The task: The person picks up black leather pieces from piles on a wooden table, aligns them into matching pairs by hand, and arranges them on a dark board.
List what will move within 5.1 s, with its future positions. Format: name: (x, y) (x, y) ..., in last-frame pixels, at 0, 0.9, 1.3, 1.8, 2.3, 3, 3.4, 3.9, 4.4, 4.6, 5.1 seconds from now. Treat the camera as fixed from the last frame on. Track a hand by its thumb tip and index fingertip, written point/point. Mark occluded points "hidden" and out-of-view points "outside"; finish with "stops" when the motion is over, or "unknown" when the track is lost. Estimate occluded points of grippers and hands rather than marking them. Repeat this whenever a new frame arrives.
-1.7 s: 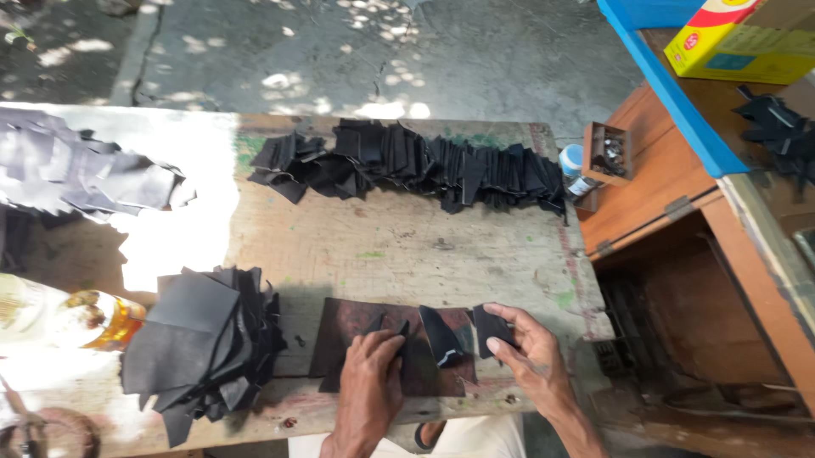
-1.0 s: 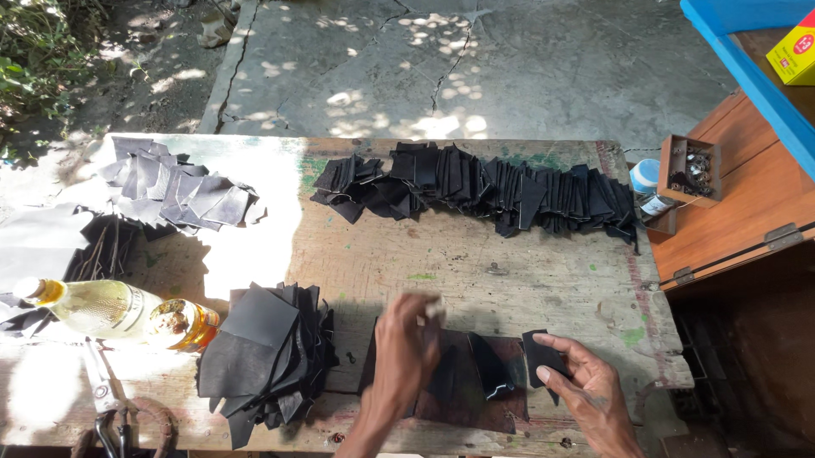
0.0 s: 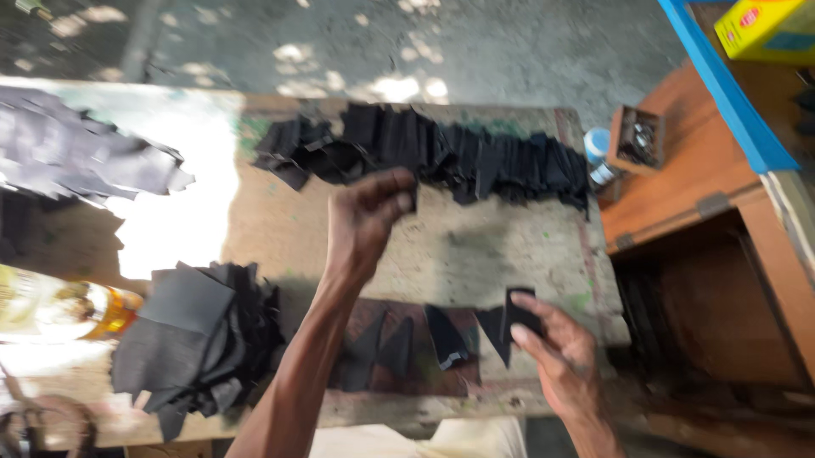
squarish black leather piece: (523, 313) (492, 335) (493, 342) (489, 344) (486, 344) (482, 353) (483, 354) (481, 360) (480, 359) stops
pointed black leather piece: (407, 193) (453, 333) (451, 339) (450, 341) (448, 343) (446, 347) (448, 346) (447, 352) stops
left hand: (409, 197)/(408, 173) (453, 360)/(455, 309) (454, 370)/(452, 312) (454, 374)/(452, 316) (453, 371)/(449, 317) (449, 374)/(446, 321) (451, 364)/(447, 321) (449, 363)/(447, 329) (452, 366)/(447, 333) (454, 368)/(446, 337) (449, 363)/(447, 337)
right hand: (517, 331)/(516, 297) (482, 364)/(488, 315) (484, 373)/(486, 320) (480, 376)/(482, 322) (471, 375)/(478, 321) (468, 380)/(469, 334) (471, 375)/(474, 337) (469, 371)/(469, 337) stops

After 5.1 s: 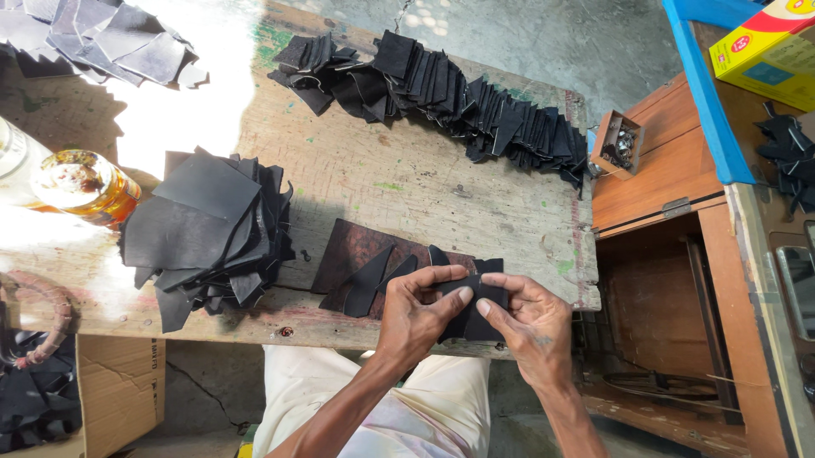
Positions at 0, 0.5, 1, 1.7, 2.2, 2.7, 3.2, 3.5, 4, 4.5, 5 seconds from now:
squarish black leather piece: (492, 293) (494, 291) (495, 291) (490, 291) (481, 295) (486, 286) (480, 264) (487, 262) (165, 48) (175, 58) (185, 68)
pointed black leather piece: (460, 288) (453, 289) (451, 290) (447, 290) (441, 291) (454, 278) (440, 261) (443, 253) (127, 30) (138, 47) (148, 62)
triangular black leather piece: (483, 323) (483, 323) (483, 323) (483, 323) (483, 323) (483, 323) (483, 323) (483, 323) (483, 323) (497, 263) (531, 269)
left hand: (468, 294)/(466, 273) (465, 290)/(462, 281) (467, 292)/(463, 285) (463, 290)/(459, 281) (460, 285)/(449, 277) (454, 284)/(441, 265) (450, 275)/(434, 304) (449, 267)/(438, 290) (218, 99)/(193, 96) unknown
right hand: (480, 302)/(483, 277) (485, 297)/(490, 277) (484, 298)/(490, 277) (481, 296)/(486, 275) (468, 290)/(470, 301) (469, 285)/(465, 283) (458, 293)/(458, 280) (454, 282)/(453, 280) (525, 308)/(528, 297) (492, 290)/(513, 262) (520, 290)/(513, 277)

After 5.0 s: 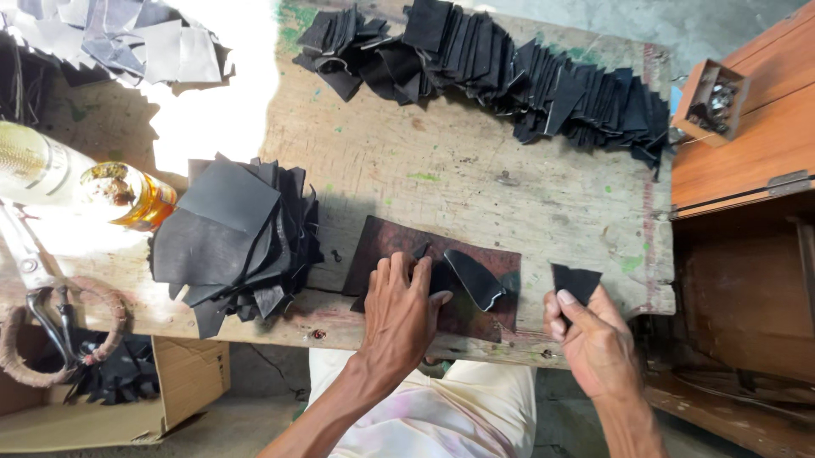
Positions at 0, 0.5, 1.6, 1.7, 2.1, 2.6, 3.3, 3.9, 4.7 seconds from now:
triangular black leather piece: (574, 285) (571, 291) (538, 298) (538, 297) (535, 296) (536, 296) (528, 297) (522, 306) (508, 323)
small tapered black leather piece: (422, 265) (453, 302) (508, 289) (507, 288) (505, 289) (504, 290) (492, 289) (493, 297) (488, 312)
left hand: (441, 297)/(428, 271) (465, 308)/(453, 283) (514, 324)/(515, 272) (513, 324)/(514, 271) (511, 325)/(513, 272) (511, 327)/(511, 273) (503, 316)/(498, 271) (499, 315)/(497, 284) (487, 318)/(488, 289)
right hand: (565, 295)/(557, 279) (563, 302)/(553, 276) (538, 327)/(550, 276) (538, 327)/(550, 275) (536, 327)/(547, 272) (534, 325)/(547, 272) (520, 325)/(536, 275) (519, 324)/(527, 286) (506, 330)/(510, 297)

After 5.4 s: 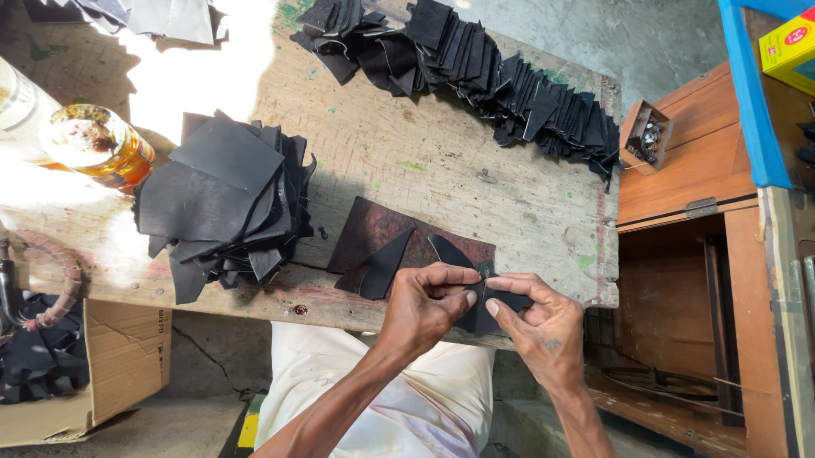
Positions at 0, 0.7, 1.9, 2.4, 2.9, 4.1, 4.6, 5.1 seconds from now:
triangular black leather piece: (504, 300) (495, 305) (479, 313) (478, 291) (475, 264) (181, 23) stops
small tapered black leather piece: (472, 307) (462, 314) (453, 315) (447, 299) (451, 275) (157, 9) stops
white-edged black leather piece: (450, 253) (450, 253) (450, 253) (450, 253) hidden (501, 260) (505, 262) (497, 267)
long pointed black leather piece: (383, 265) (383, 265) (383, 265) (383, 265) hidden (404, 241) (428, 249) (413, 257)
left hand: (476, 297)/(477, 280) (469, 300)/(468, 276) (465, 293)/(455, 281) (461, 279)/(451, 274) (462, 267)/(445, 266) (400, 261)/(392, 229) (412, 271)/(418, 254) (406, 295)/(408, 269)
right hand: (490, 305)/(491, 284) (483, 304)/(489, 278) (484, 289)/(479, 286) (480, 290)/(473, 286) (463, 290)/(454, 260) (502, 299)/(499, 282) (498, 295)/(502, 271) (490, 293)/(494, 268)

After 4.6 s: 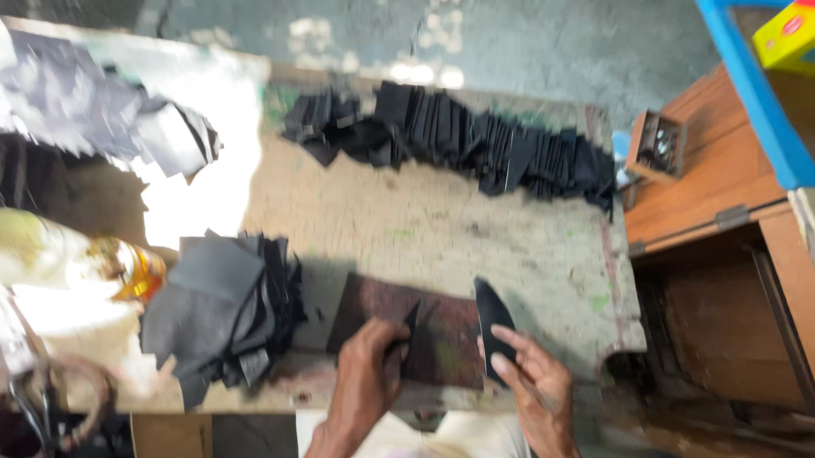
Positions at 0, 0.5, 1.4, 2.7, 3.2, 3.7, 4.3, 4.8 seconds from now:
white-edged black leather piece: (495, 327) (503, 319) (502, 304) stops
long pointed black leather piece: (406, 331) (408, 328) hidden (389, 342) stops
long row of black leather pieces: (453, 137) (453, 137) (459, 137) (461, 153) (457, 157) (462, 159) (457, 148) (458, 155)
small stack of black leather pieces: hidden hidden hidden hidden (308, 209) (472, 270) (477, 272) (482, 274)
left hand: (398, 351)/(401, 334) (410, 365)/(409, 338) (329, 128)/(319, 63) (298, 190)/(297, 190) (295, 193)/(308, 194) (321, 214)/(330, 167) (334, 220)/(314, 212) (420, 267)/(428, 242)
right hand: (496, 361)/(498, 333) (501, 348)/(504, 317) (418, 130)/(418, 81) (341, 190)/(347, 176) (309, 229)/(308, 202) (475, 268)/(479, 228) (418, 221)/(411, 202) (483, 281)/(509, 249)

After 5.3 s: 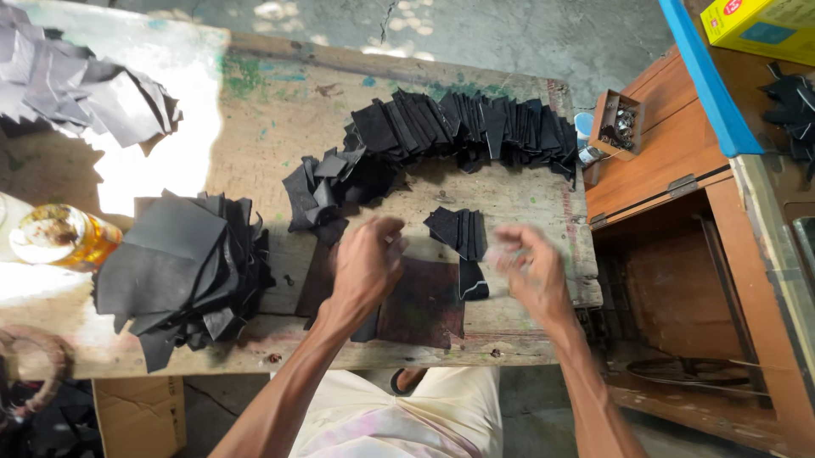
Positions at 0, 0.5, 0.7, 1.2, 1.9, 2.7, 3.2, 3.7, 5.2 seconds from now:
small stack of black leather pieces: (458, 232) (458, 232) (457, 237) (449, 263) (445, 285) (437, 277) stops
small angular black leather piece: hidden hidden hidden (427, 253) (424, 296) (417, 326) (415, 326) (419, 319) (423, 319)
small wedge-shaped black leather piece: hidden hidden hidden hidden (458, 300) (477, 316) (458, 322) (460, 314) (460, 312)
left hand: (406, 242)/(402, 226) (448, 233)/(437, 211) (448, 235)/(435, 236) (425, 253)/(423, 256) (404, 285)/(410, 284) (425, 340)/(424, 315) (423, 339)/(426, 311) (426, 334)/(429, 303) (431, 334)/(433, 302)
right hand: (486, 267)/(491, 236) (511, 328)/(514, 301) (532, 279)/(532, 261) (456, 290)/(466, 267) (465, 295)/(462, 283) (464, 340)/(466, 321) (449, 339)/(448, 304) (449, 337)/(449, 288) (446, 337)/(445, 280)

